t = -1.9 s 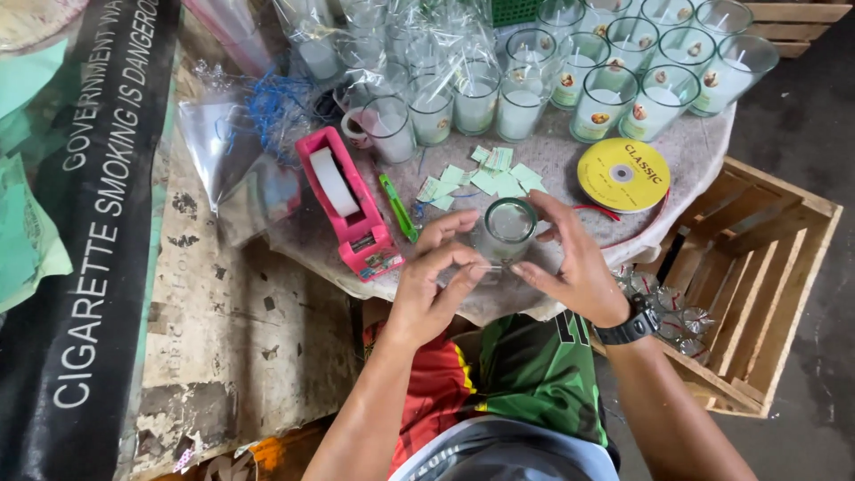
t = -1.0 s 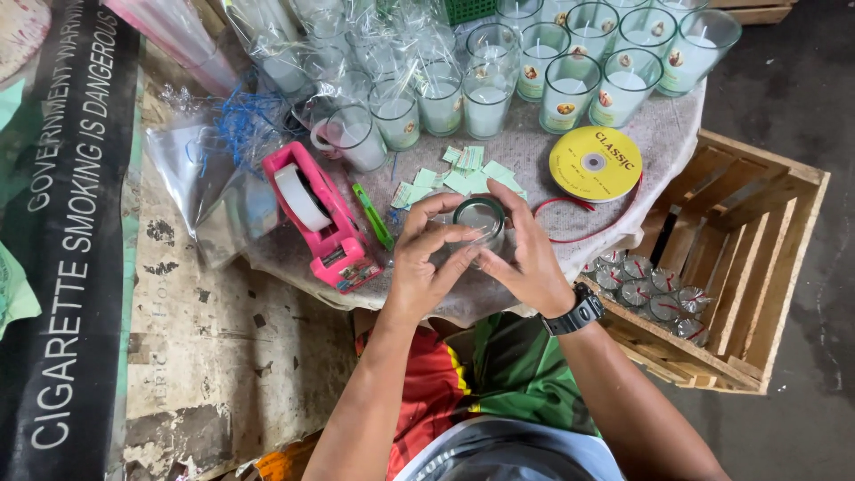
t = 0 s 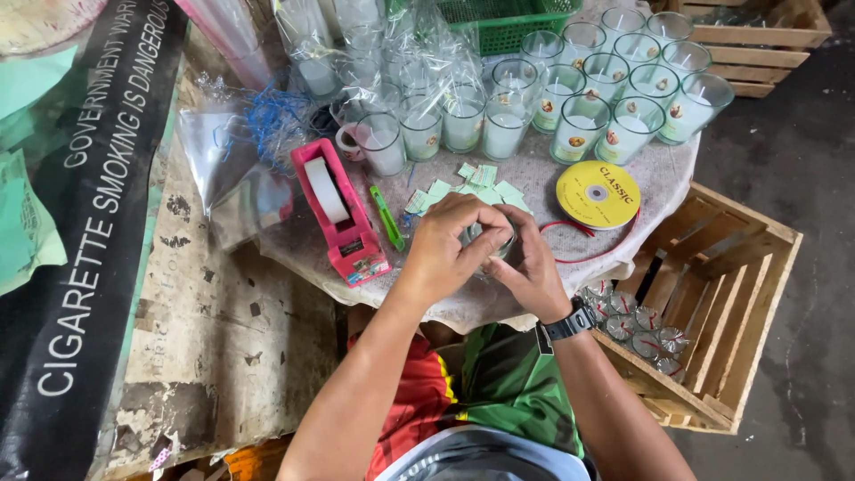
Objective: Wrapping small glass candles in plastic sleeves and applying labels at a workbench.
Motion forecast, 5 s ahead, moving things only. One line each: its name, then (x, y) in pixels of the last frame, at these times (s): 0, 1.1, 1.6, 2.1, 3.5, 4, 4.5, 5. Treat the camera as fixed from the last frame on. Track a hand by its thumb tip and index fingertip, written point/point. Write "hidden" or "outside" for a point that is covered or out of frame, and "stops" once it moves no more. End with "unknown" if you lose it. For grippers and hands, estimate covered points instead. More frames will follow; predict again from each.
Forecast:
left hand: (507, 231)/(504, 231) (503, 241)/(503, 237) (496, 206)/(494, 205) (495, 212)/(489, 215) (494, 292)/(439, 225) (342, 217)/(346, 236) (363, 280)/(368, 281) (336, 310)/(332, 314)
right hand: (484, 259)/(500, 204) (484, 263)/(500, 204) (476, 263)/(497, 214) (477, 262)/(497, 224) (460, 279)/(500, 226) (362, 268)/(362, 224) (364, 263)/(369, 230) (366, 263)/(368, 227)

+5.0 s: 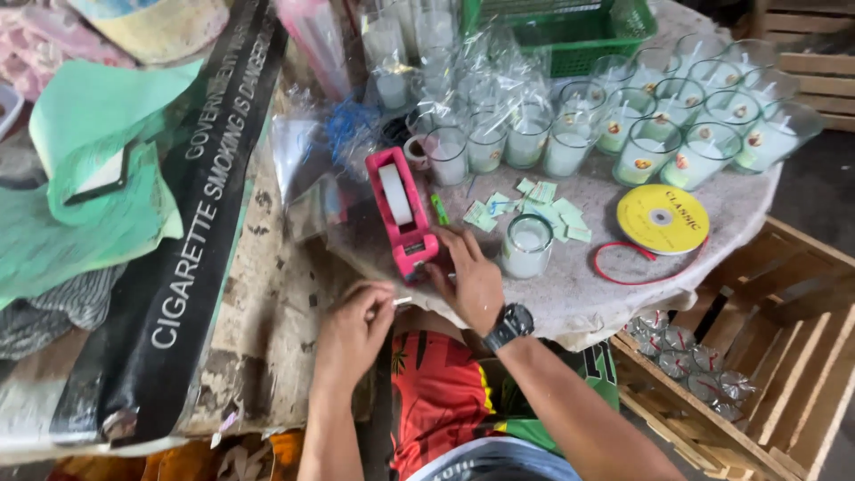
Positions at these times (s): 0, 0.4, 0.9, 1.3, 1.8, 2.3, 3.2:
left hand: (394, 303)/(389, 307) (498, 260)/(499, 259) (524, 241)/(523, 238) (536, 240)/(531, 239) (538, 237)/(530, 236) (536, 200)/(529, 210) (525, 233)/(521, 213)
right hand: (424, 263)/(430, 230) (559, 268)/(562, 244) (514, 273)/(534, 234) (527, 253)/(538, 240) (527, 252)/(540, 242) (528, 252)/(540, 238) (520, 267)/(522, 209)

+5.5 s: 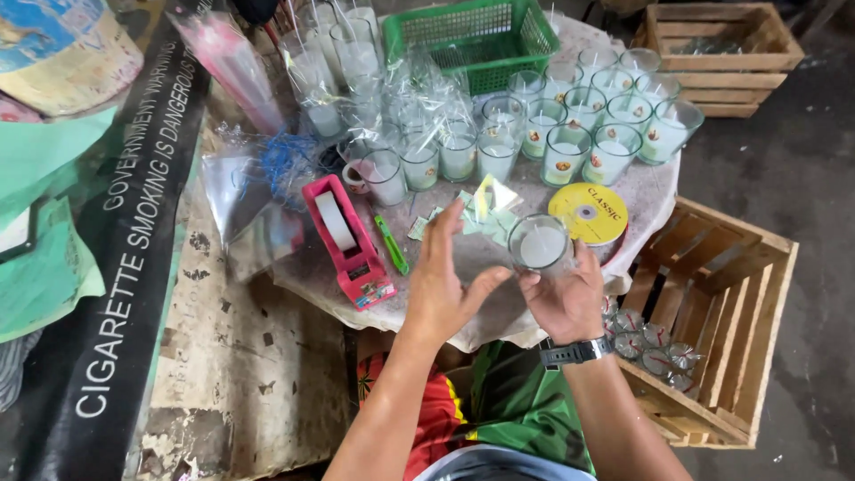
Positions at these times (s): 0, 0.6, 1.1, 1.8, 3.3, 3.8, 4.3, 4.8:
glass candle in clear plastic wrap: (541, 249) (510, 254) (447, 245) (329, 119) stops
glass candle with picture label: (502, 119) (502, 119) (502, 119) (502, 119) (494, 97) (565, 105) (454, 242) (449, 254)
left hand: (507, 270)/(458, 202) (513, 264)/(470, 184) (439, 225)/(418, 164) (343, 112)/(304, 72) (266, 201)/(284, 229) (283, 189)/(266, 208) (264, 190)/(277, 211) (246, 205)/(247, 208)
right hand: (577, 238)/(546, 231) (549, 234)/(514, 230) (510, 268)/(493, 248) (471, 263)/(455, 267) (508, 108)/(513, 100) (564, 134)/(555, 124) (492, 245)/(482, 253) (479, 264)/(471, 268)

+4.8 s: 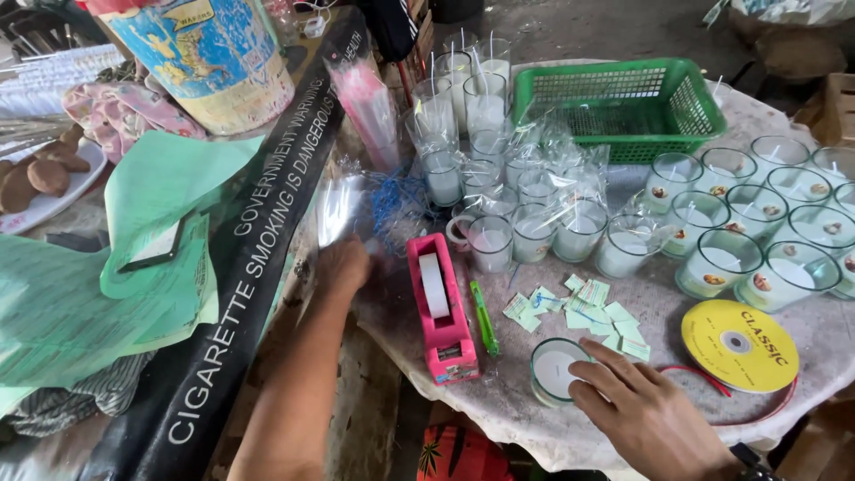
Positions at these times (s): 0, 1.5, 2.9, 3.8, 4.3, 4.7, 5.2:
glass candle with picture label: (558, 373) (573, 411) (578, 479) outside outside outside outside
clear plastic sheet: hidden (514, 361) (503, 425) (545, 470) (546, 473) outside outside
left hand: (353, 247)/(352, 247) (458, 345)/(473, 367) (445, 399)/(466, 379) (435, 423)/(448, 416) (430, 413)/(438, 427) outside outside
right hand: (591, 391)/(581, 393) (708, 441)/(629, 297) (597, 470)/(565, 418) outside/(615, 438) outside/(609, 441) outside/(605, 441) outside/(611, 450)

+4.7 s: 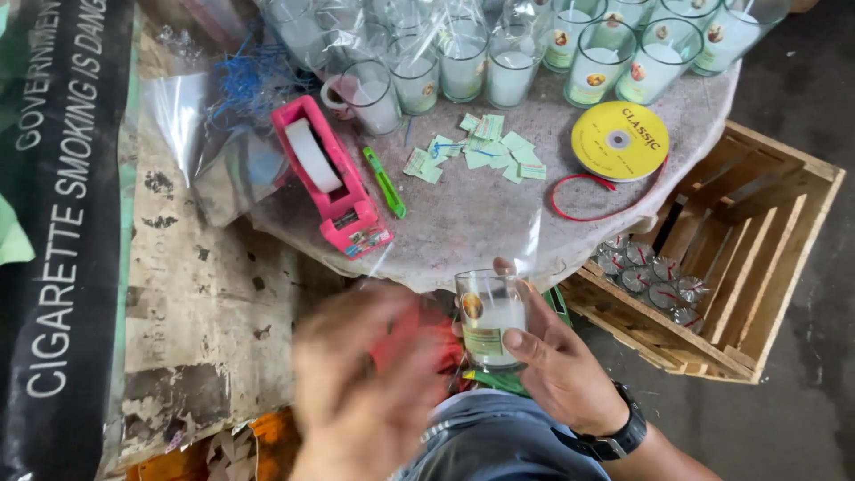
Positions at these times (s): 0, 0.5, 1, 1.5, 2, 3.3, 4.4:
glass candle with picture label: (492, 319) (496, 321) (493, 333) (479, 349) (493, 338) (491, 334) (492, 378)
clear plastic sheet: (468, 301) (488, 295) (480, 307) (470, 328) (477, 317) (479, 314) (476, 410)
left hand: (441, 381)/(433, 340) (501, 357)/(507, 300) (385, 298)/(369, 251) (334, 194)/(340, 218) (271, 228)/(286, 246) (347, 251)/(344, 265) (498, 385)/(493, 385)
right hand: (509, 334)/(497, 263) (516, 356)/(498, 267) (512, 357)/(503, 271) (501, 371)/(493, 285) (512, 363)/(500, 277) (504, 356)/(484, 287) (491, 419)/(466, 313)

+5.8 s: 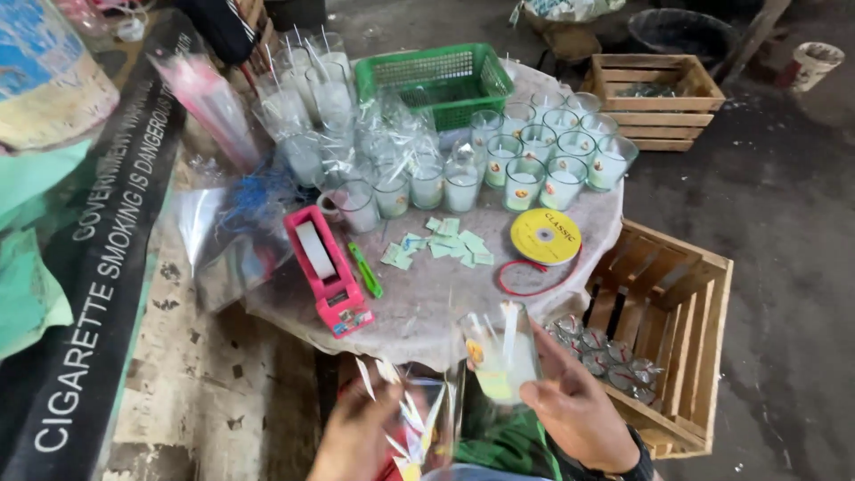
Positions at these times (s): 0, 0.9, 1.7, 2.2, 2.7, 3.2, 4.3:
glass candle with picture label: (500, 355) (488, 358) (511, 363) (505, 372) (487, 372) (467, 362) (484, 367)
clear plastic sheet: (448, 381) (446, 318) (470, 337) (444, 333) (459, 329) (462, 326) (475, 324)
left hand: (398, 387)/(408, 385) (392, 259)/(378, 278) (395, 356)/(397, 369) (384, 295)/(377, 285) (413, 288)/(400, 272) (441, 293)/(419, 274) (452, 370)/(431, 377)
right hand: (527, 384)/(519, 313) (517, 339)/(486, 305) (533, 341)/(483, 324) (539, 355)/(482, 333) (517, 346)/(461, 326) (518, 348)/(443, 342) (509, 358)/(467, 349)

